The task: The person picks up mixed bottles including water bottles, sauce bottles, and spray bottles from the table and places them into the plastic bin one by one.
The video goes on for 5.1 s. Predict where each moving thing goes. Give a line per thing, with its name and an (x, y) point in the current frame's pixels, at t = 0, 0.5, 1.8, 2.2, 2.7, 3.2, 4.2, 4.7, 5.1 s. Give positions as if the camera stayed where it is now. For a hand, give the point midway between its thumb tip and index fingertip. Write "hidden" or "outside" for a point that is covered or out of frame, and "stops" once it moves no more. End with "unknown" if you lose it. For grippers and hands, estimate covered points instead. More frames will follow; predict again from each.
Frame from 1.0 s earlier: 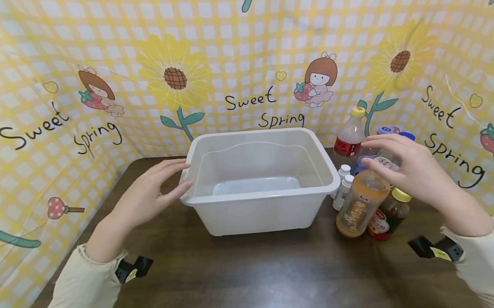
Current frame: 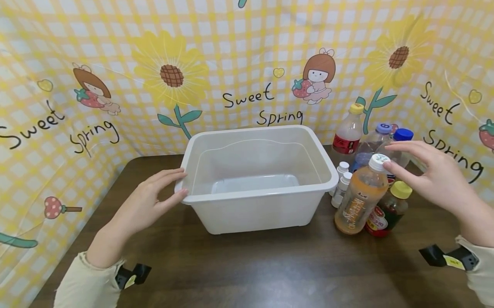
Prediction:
orange tea bottle with white cap: (360, 197) (360, 197) (362, 190) (364, 183) (368, 169) (373, 150) (364, 120) (338, 113) (319, 116)
right hand: (372, 157) (365, 165) (367, 154) (370, 145) (379, 128) (389, 105) (382, 77) (352, 70) (326, 72)

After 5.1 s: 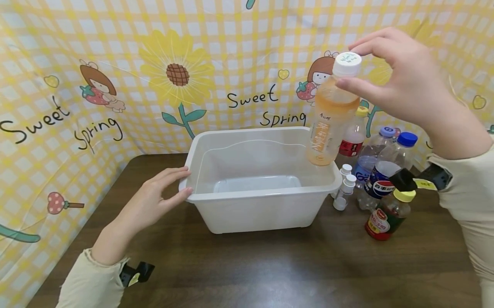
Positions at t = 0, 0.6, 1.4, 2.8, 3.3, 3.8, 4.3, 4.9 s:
orange tea bottle with white cap: (332, 115) (306, 128) (286, 150) (256, 156) (244, 158) (239, 157) (229, 160) (224, 161)
right hand: (334, 73) (298, 92) (274, 120) (245, 130) (234, 130) (227, 130) (218, 133) (211, 135)

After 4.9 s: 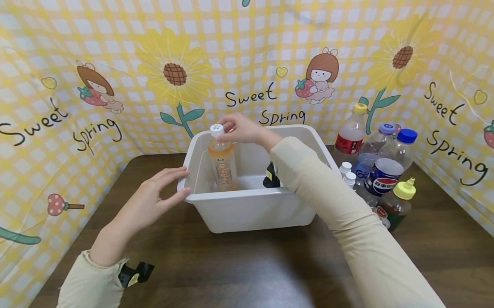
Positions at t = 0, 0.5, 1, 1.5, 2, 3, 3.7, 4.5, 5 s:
green and red sauce bottle with yellow nozzle cap: (394, 209) (394, 209) (394, 209) (394, 209) (394, 209) (394, 209) (394, 209) (394, 209) (382, 212)
right hand: (209, 134) (212, 130) (219, 122) (237, 117) (264, 120) (336, 137) (371, 155) (387, 175) (386, 189)

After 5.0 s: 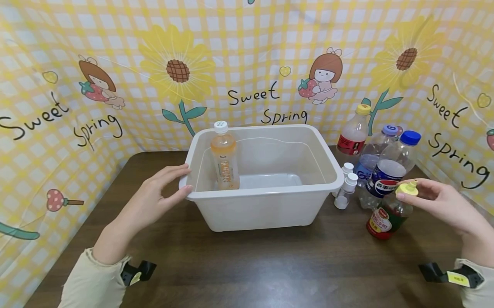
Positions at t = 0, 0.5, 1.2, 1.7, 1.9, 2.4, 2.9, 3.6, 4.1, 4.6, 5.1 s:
green and red sauce bottle with yellow nozzle cap: (391, 213) (390, 212) (387, 203) (389, 197) (388, 193) (386, 184) (386, 175) (384, 166) (380, 155) (373, 149) (366, 142)
right hand: (388, 190) (389, 192) (388, 180) (388, 170) (388, 168) (386, 156) (386, 144) (384, 132) (381, 124) (375, 111) (367, 106)

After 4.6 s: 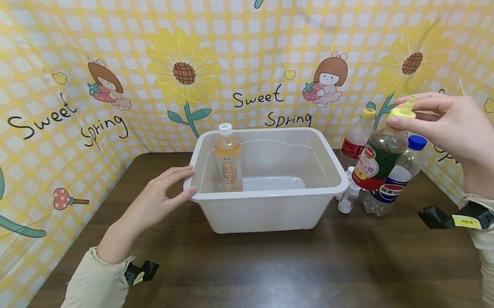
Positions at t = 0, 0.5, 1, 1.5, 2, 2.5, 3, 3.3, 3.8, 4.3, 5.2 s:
green and red sauce bottle with yellow nozzle cap: (381, 151) (373, 145) (366, 140) (353, 138) (336, 138) (323, 136) (312, 138) (307, 139) (301, 140) (292, 143) (282, 147)
right hand: (381, 115) (373, 109) (365, 107) (350, 108) (331, 107) (316, 105) (305, 111) (305, 112) (298, 114) (288, 118) (275, 126)

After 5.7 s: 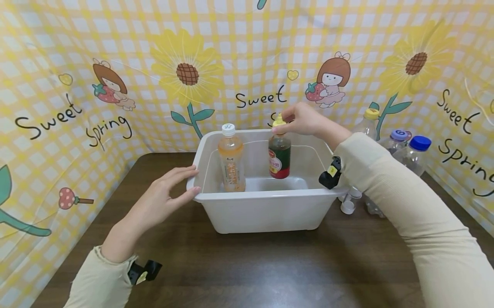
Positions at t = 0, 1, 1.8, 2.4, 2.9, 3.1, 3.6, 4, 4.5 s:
green and red sauce bottle with yellow nozzle cap: (279, 151) (265, 159) (260, 163) (257, 168) stops
right hand: (272, 130) (256, 139) (250, 145) (247, 150) (247, 153) (247, 154) (247, 148) (256, 124) (273, 112)

